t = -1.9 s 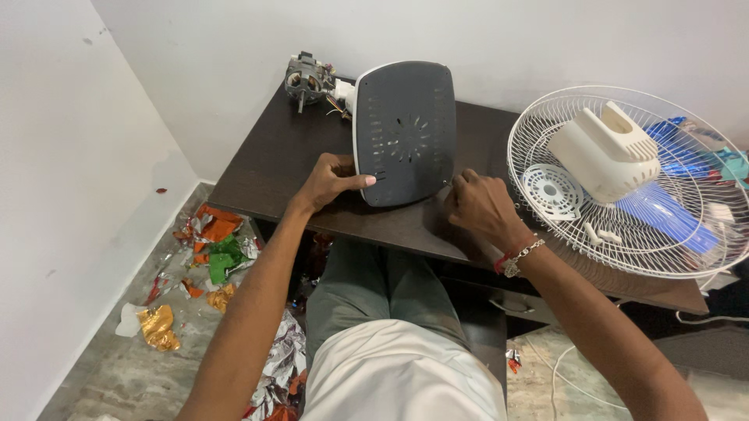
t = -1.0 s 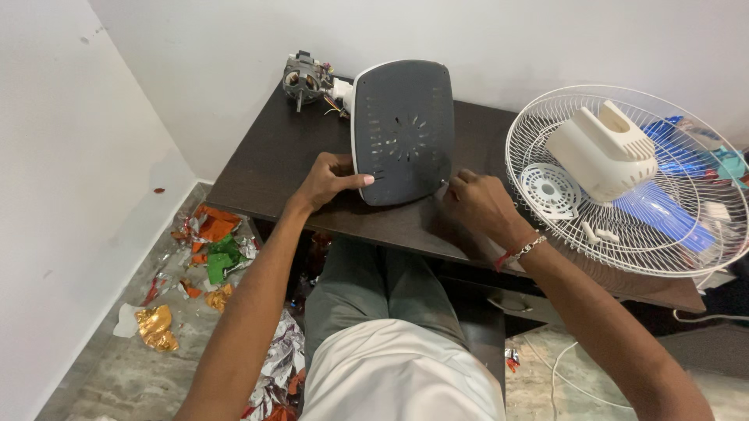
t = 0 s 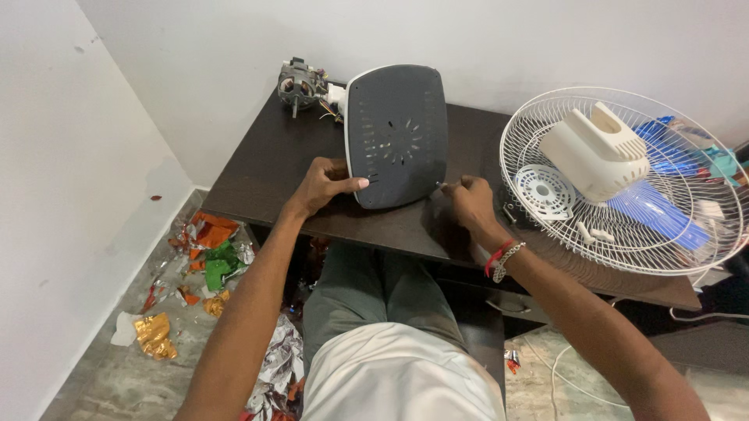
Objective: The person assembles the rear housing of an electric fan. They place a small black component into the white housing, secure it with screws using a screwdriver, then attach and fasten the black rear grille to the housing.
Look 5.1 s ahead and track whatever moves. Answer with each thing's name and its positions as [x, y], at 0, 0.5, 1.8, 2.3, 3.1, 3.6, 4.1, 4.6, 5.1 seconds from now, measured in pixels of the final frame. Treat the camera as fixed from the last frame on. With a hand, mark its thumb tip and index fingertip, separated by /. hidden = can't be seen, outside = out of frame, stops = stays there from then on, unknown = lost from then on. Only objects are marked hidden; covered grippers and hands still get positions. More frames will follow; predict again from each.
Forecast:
right hand: [447, 186]/[450, 196] [449, 196]/[456, 192] [450, 201]/[455, 195] [446, 198]/[452, 191] [446, 184]/[455, 187] [453, 201]/[457, 192] [448, 187]/[450, 186] [458, 192]/[460, 190] [450, 187]/[457, 196]

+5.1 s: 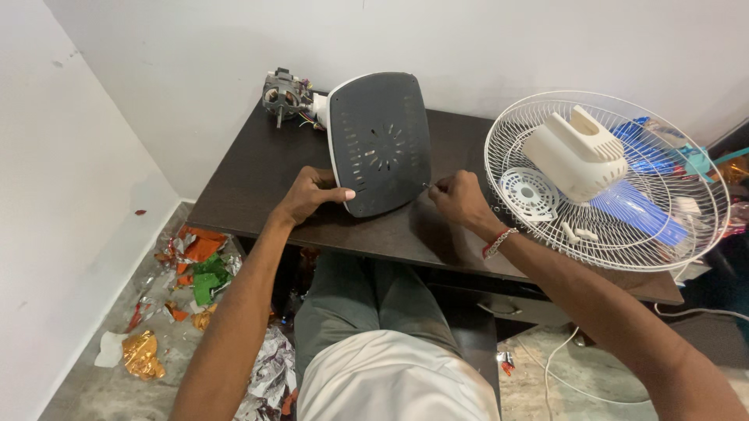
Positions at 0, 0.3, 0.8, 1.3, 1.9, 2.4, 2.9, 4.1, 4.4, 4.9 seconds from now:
small blue screwdriver: [429, 187] [431, 189] [428, 187] [430, 188] [429, 187] [429, 185] [453, 178] [442, 201] stops
small silver screw: [468, 227] [468, 227] [468, 227] [468, 227] [468, 227] [468, 227] [468, 227] [421, 210] [408, 206] [347, 138]
left hand: [348, 198]/[350, 190] [348, 196]/[351, 185] [349, 197]/[350, 189] [350, 196]/[351, 189] [350, 197]/[351, 188] [349, 195]/[351, 188] [345, 195]/[349, 187] [341, 193]/[351, 177] [344, 188]/[352, 182] [355, 187]/[324, 127]
right hand: [435, 191]/[442, 199] [434, 194]/[441, 200] [432, 187]/[432, 193] [434, 191]/[439, 193] [435, 185]/[431, 195] [432, 186]/[430, 191] [461, 180]/[452, 178] [461, 222]/[464, 214] [412, 207]/[409, 204] [352, 145]/[351, 137]

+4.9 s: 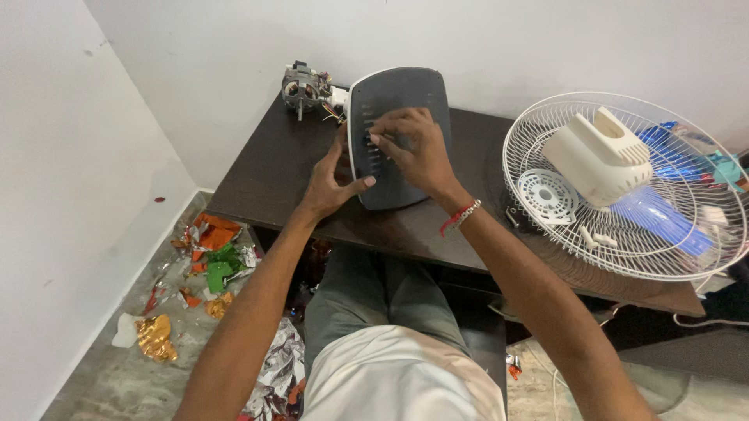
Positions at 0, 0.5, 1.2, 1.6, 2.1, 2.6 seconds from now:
small silver screw: [370, 133] [372, 94] hidden hidden hidden [363, 105]
left hand: [375, 183]/[346, 122] [382, 120]/[370, 70] [381, 128]/[370, 79] [379, 127]/[368, 81] [381, 128]/[370, 80] [374, 133]/[359, 86]
right hand: [374, 140]/[374, 133] [373, 98]/[376, 86] [380, 103]/[380, 102] [377, 102]/[380, 99] [377, 102]/[385, 95] [440, 134]/[446, 132]

